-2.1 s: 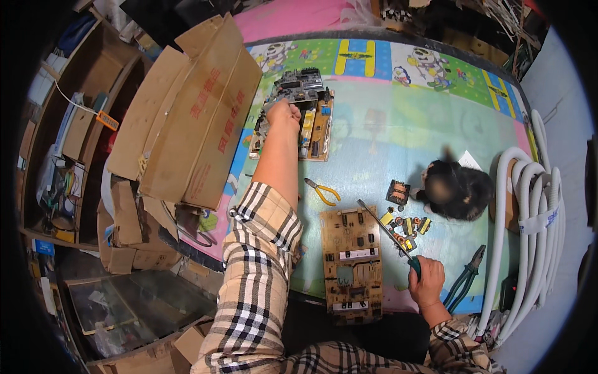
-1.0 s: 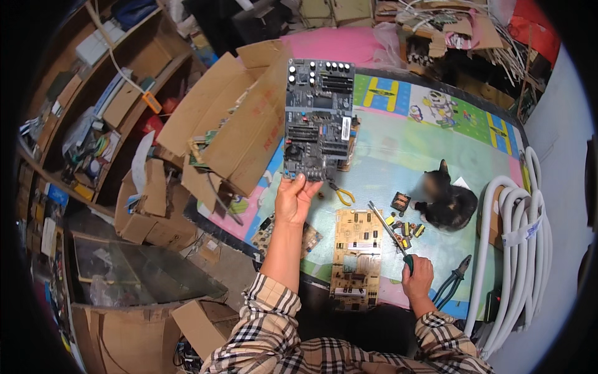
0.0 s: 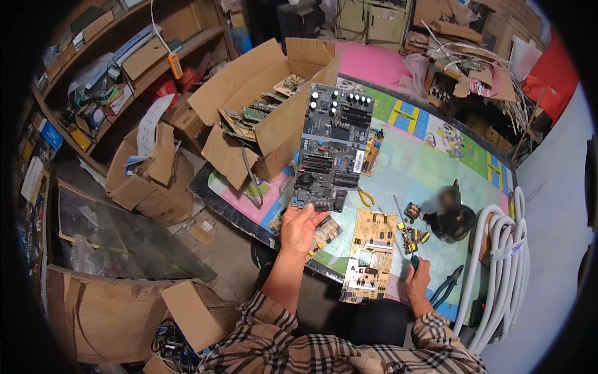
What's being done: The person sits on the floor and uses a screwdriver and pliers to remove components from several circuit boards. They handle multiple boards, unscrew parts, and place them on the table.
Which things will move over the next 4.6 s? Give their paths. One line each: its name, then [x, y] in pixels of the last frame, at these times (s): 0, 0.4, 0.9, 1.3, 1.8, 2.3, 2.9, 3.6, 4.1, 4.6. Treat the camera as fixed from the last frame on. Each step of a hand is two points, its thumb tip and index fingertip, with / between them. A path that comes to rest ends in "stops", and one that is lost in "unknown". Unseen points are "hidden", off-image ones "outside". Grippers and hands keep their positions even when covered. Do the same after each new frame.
black circuit board: [332, 147] [319, 145] [315, 147] [315, 149] [322, 148] [321, 155] [322, 156] [350, 204] [368, 261] [368, 261]
long green-handled screwdriver: [406, 231] [374, 179] [357, 166] [354, 168] [353, 170] [358, 172] [358, 172] [381, 179] [408, 180] [399, 176]
left hand: [310, 204]/[309, 190] [300, 203]/[295, 189] [296, 207]/[290, 191] [295, 207]/[291, 192] [299, 206]/[298, 194] [298, 206]/[301, 195] [298, 206]/[301, 195] [326, 232]/[328, 229] [335, 271]/[335, 277] [342, 149]/[342, 153]
right hand: [411, 265]/[417, 257] [389, 233]/[393, 217] [370, 225]/[376, 208] [368, 225]/[373, 208] [367, 225]/[372, 208] [371, 224]/[377, 209] [374, 224]/[378, 209] [378, 222]/[375, 215] [400, 212]/[394, 212] [394, 212]/[388, 212]

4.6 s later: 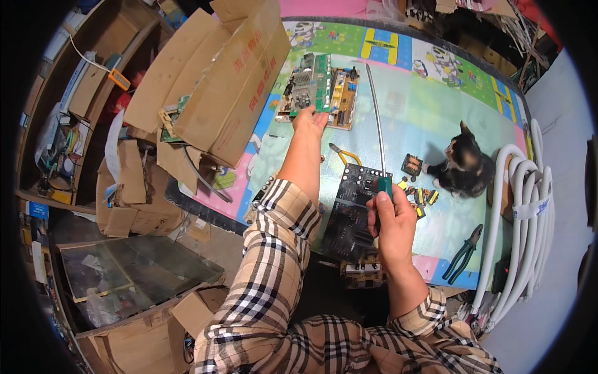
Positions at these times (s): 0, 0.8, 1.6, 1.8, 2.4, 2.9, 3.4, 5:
green circuit board: [311, 84] [305, 71] [350, 206] [352, 204] stops
beige circuit board with long black heatsink: hidden hidden [313, 92] [313, 92] [313, 92] [306, 87] [218, 124] hidden
long green-handled screwdriver: [380, 136] [374, 140] [390, 132] [395, 133] [370, 137] [364, 140] [337, 183] outside
left hand: [310, 104]/[313, 107] [300, 129]/[297, 124] [333, 250]/[334, 246] [330, 252]/[332, 256] [307, 113]/[309, 114] [309, 93]/[309, 93] [280, 127]/[277, 120] [229, 342]/[211, 331]
right hand: [380, 191]/[373, 189] [374, 193]/[370, 187] [387, 186]/[382, 179] [391, 186]/[386, 177] [377, 193]/[374, 188] [374, 193]/[371, 187] [373, 249]/[377, 227] outside

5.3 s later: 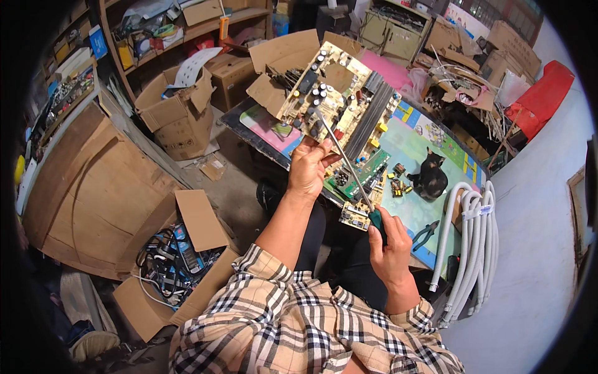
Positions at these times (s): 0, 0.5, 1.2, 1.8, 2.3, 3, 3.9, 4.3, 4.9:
beige circuit board with long black heatsink: [339, 101] [344, 107] [342, 106] [338, 105] [339, 107] [340, 109] [361, 204] [376, 221] [389, 227]
long green-handled screwdriver: [351, 170] [346, 171] [347, 170] [346, 178] [346, 180] [343, 179] [415, 233] [409, 226] [414, 232]
left hand: [327, 141]/[326, 129] [325, 146]/[325, 133] [326, 145]/[326, 134] [322, 143]/[322, 131] [320, 141]/[320, 131] [318, 143]/[316, 130] [338, 212]/[340, 206] [356, 228]/[358, 224] [370, 241]/[372, 244]
right hand: [373, 227]/[380, 207] [369, 227]/[376, 207] [370, 225]/[376, 205] [368, 231]/[374, 212] [367, 231]/[373, 212] [365, 231]/[372, 212] [411, 261]/[411, 256] [400, 257]/[400, 257] [405, 258]/[407, 258]

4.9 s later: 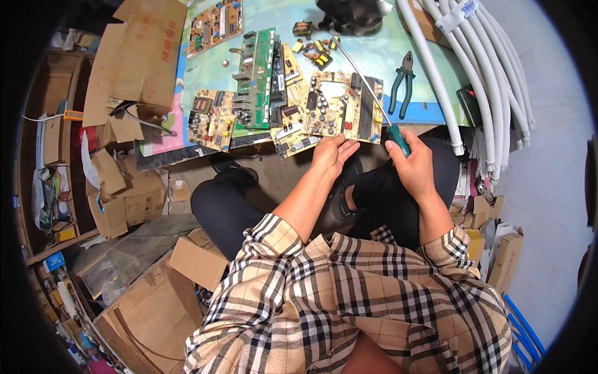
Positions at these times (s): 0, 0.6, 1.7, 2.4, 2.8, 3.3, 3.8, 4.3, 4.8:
beige circuit board with long black heatsink: [345, 107] [358, 95] [358, 95] [358, 95] [358, 95] [358, 95] [361, 92] [349, 86] [306, 85]
long green-handled screwdriver: [376, 100] [373, 109] [341, 125] [404, 165] [448, 135] [440, 77] [407, 86] stops
green-handled pliers: [403, 84] [403, 84] [403, 84] [403, 84] [403, 84] [403, 84] [403, 84] [419, 75] [403, 124]
left hand: [342, 133]/[348, 133] [327, 149]/[334, 155] [269, 146]/[271, 145] [264, 147]/[262, 151] [292, 97]/[291, 96] [319, 125]/[324, 127] [330, 109]/[338, 109] [335, 109]/[332, 91] [315, 114]/[307, 101]
right hand: [390, 144]/[393, 136] [391, 146]/[396, 136] [387, 140]/[393, 130] [428, 178]/[433, 167] [437, 164]/[443, 156] [425, 101]/[435, 92] [407, 91]/[417, 92] [423, 84]/[423, 82] [406, 151]/[400, 142]

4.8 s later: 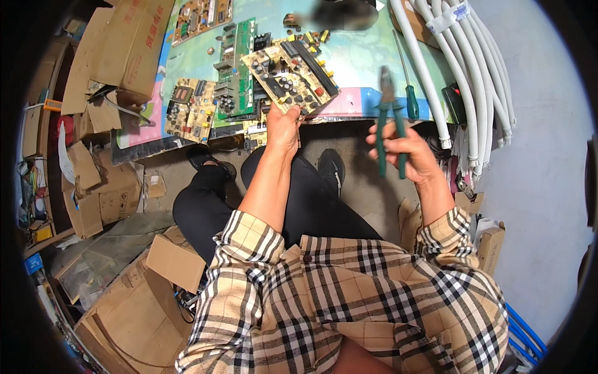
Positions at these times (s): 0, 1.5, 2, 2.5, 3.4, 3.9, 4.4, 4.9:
beige circuit board with long black heatsink: [291, 76] [300, 67] [307, 65] [295, 74] [295, 77] [294, 75] [278, 75] [241, 70]
green-handled pliers: [390, 118] [343, 98] [345, 107] [353, 121] [337, 95] [332, 99] [370, 107] [352, 141]
left hand: [299, 106]/[290, 92] [308, 105]/[303, 89] [308, 105]/[304, 89] [299, 103]/[293, 88] [293, 98]/[295, 87] [289, 96]/[294, 86] [251, 115]/[258, 101] [228, 130]/[227, 118]
right hand: [392, 144]/[387, 135] [379, 111]/[370, 86] [372, 126]/[370, 117] [367, 139]/[365, 137] [360, 117]/[356, 101] [364, 108]/[358, 95] [375, 126]/[357, 115] [360, 154]/[335, 142]

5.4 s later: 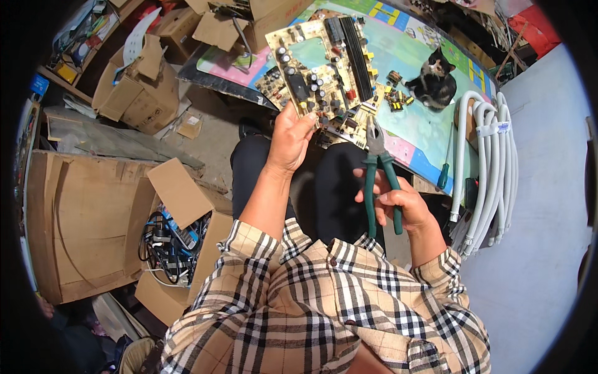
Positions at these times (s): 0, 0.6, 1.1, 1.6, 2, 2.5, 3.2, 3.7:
beige circuit board with long black heatsink: [324, 68] [330, 70] [345, 80] [347, 87] [338, 87] [331, 93] [339, 106] [330, 101]
green-handled pliers: [379, 171] [355, 153] [367, 147] [370, 145] [366, 135] [362, 131] [388, 151] [396, 173]
left hand: [316, 113]/[316, 92] [318, 118]/[320, 103] [323, 124]/[327, 109] [325, 127]/[329, 111] [324, 127]/[327, 113] [324, 126]/[327, 112] [323, 131]/[327, 115] [313, 126]/[317, 109]
right hand: [386, 199]/[360, 175] [371, 181]/[353, 168] [378, 172]/[377, 170] [382, 169]/[380, 166] [390, 156]/[389, 137] [390, 149]/[386, 129] [405, 179]/[378, 167] [412, 204]/[382, 191]

